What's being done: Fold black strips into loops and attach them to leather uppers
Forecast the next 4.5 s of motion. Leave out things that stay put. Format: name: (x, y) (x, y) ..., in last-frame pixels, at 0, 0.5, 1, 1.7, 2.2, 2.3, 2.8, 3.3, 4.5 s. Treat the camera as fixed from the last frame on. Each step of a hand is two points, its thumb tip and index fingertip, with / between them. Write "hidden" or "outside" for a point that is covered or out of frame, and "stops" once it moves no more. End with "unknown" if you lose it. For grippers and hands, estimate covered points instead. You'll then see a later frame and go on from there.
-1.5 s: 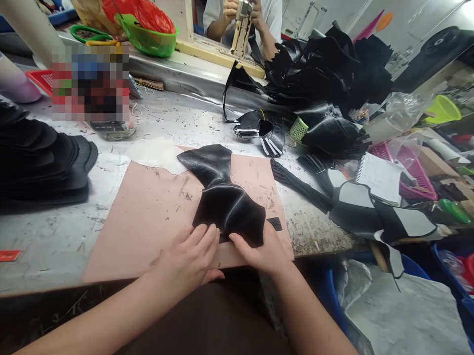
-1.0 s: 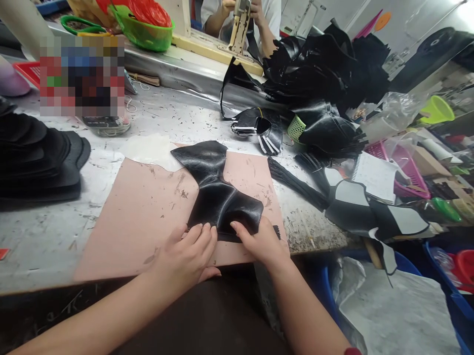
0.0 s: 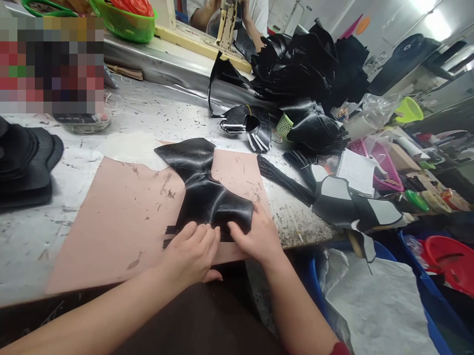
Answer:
black leather shoe upper: (204, 187) (204, 184) (208, 185) (224, 194) (227, 195) (224, 194) (222, 192) (221, 192) (223, 195)
single black strip: (224, 238) (236, 239) (213, 236) (203, 240) (201, 238) (196, 236) (190, 222) (186, 223) hidden
left hand: (219, 271)/(219, 231) (229, 272)/(229, 232) (228, 255)/(224, 259) (233, 237)/(227, 260) (244, 247)/(235, 238) (242, 245)/(231, 232) (238, 245)/(220, 230) (234, 239)/(220, 234) (247, 252)/(233, 222)
right hand: (232, 222)/(235, 215) (244, 221)/(254, 230) (246, 224)/(242, 224) (250, 244)/(245, 234) (246, 245)/(243, 235) (251, 244)/(243, 239) (247, 242)/(239, 245) (246, 245)/(241, 242) (242, 248)/(244, 257)

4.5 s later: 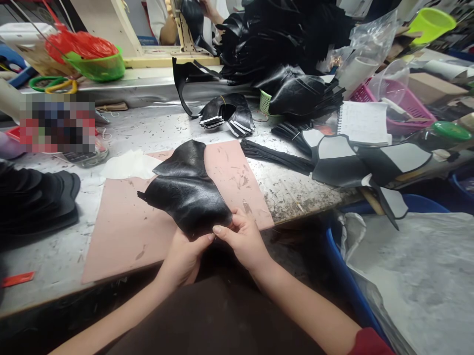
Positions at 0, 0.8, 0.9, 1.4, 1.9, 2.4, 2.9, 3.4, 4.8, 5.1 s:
black leather shoe upper: (189, 185) (193, 189) (191, 188) (193, 185) (199, 183) (200, 183) (199, 182) (198, 181) (198, 180) (198, 177)
single black strip: hidden (221, 237) (218, 239) (231, 220) (232, 217) (209, 218) (209, 218) (209, 220) (186, 216) (186, 213)
white marking pen: hidden hidden hidden hidden (323, 190) (259, 222) (253, 223) (253, 222) hidden hidden
left hand: (219, 229)/(209, 208) (207, 226)/(203, 219) (206, 228)/(204, 228) (231, 250)/(238, 229) (228, 243)/(228, 234) (225, 233)/(224, 236) (225, 232)/(224, 235) (226, 235)/(226, 237) (227, 219)/(227, 225) (228, 219)/(229, 223)
right hand: (214, 227)/(221, 235) (230, 224)/(227, 223) (233, 221)/(232, 225) (252, 199)/(256, 199) (285, 193)/(287, 192) (242, 214)/(237, 218) (237, 216)/(233, 223) (237, 215)/(234, 223) (230, 211)/(233, 211) (230, 211)/(235, 210)

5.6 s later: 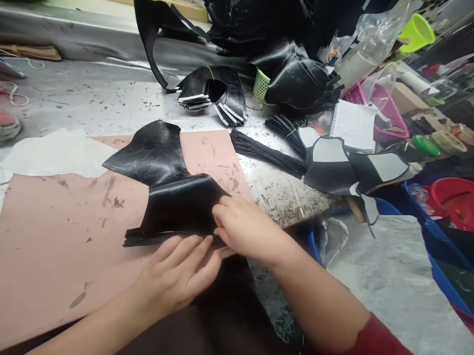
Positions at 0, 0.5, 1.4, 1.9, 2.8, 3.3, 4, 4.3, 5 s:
black leather shoe upper: (172, 180) (173, 180) (156, 254) (156, 254) (133, 295) (184, 319) (179, 338) (181, 336) (185, 324)
single black strip: (174, 238) (202, 239) (154, 251) (76, 271) hidden (119, 278) (103, 304) (110, 296) (135, 291)
left hand: (204, 263)/(216, 256) (170, 263)/(182, 257) (90, 348)/outside unknown
right hand: (217, 228)/(220, 229) (234, 227)/(224, 231) unknown

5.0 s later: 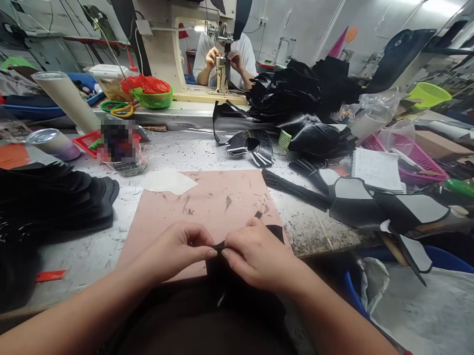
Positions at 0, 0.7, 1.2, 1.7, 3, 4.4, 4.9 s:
black leather shoe upper: (237, 291) (237, 287) (237, 289) (237, 285) (232, 274) (232, 278) (233, 274)
single black strip: (220, 246) (227, 244) (229, 245) (238, 241) (254, 217) (254, 220) (258, 219)
left hand: (218, 251)/(213, 255) (217, 252)/(216, 258) (222, 254)/(224, 254) (228, 251)/(231, 253) (241, 242)/(244, 241) (250, 239)/(252, 238) (249, 231)/(246, 233)
right hand: (225, 251)/(235, 261) (233, 250)/(241, 257) (235, 248)/(242, 257) (242, 243)/(249, 252) (251, 232)/(258, 244) (259, 236)/(255, 239) (262, 234)/(268, 239)

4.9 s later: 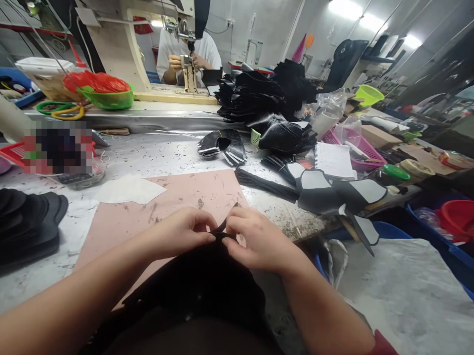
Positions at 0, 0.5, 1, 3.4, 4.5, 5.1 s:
bundle of black strips: (267, 185) (267, 185) (267, 185) (258, 174) stops
right hand: (228, 240)/(233, 244) (227, 236)/(231, 242) (225, 237)/(232, 242) (254, 176)/(254, 175) stops

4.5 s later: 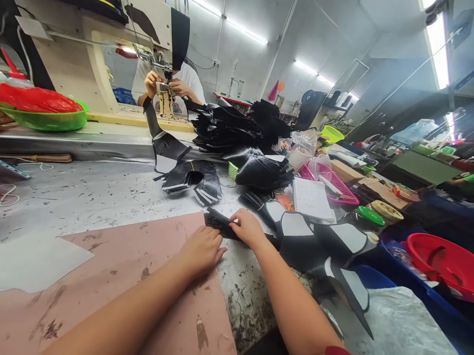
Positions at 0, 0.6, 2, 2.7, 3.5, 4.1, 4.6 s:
bundle of black strips: (236, 230) (233, 231) (203, 319) outside outside outside outside
left hand: (224, 248)/(218, 246) (225, 248)/(220, 246) (195, 305)/(189, 292) outside outside outside outside
right hand: (231, 223)/(228, 222) (230, 226)/(227, 225) (206, 321)/(205, 298) outside outside outside outside

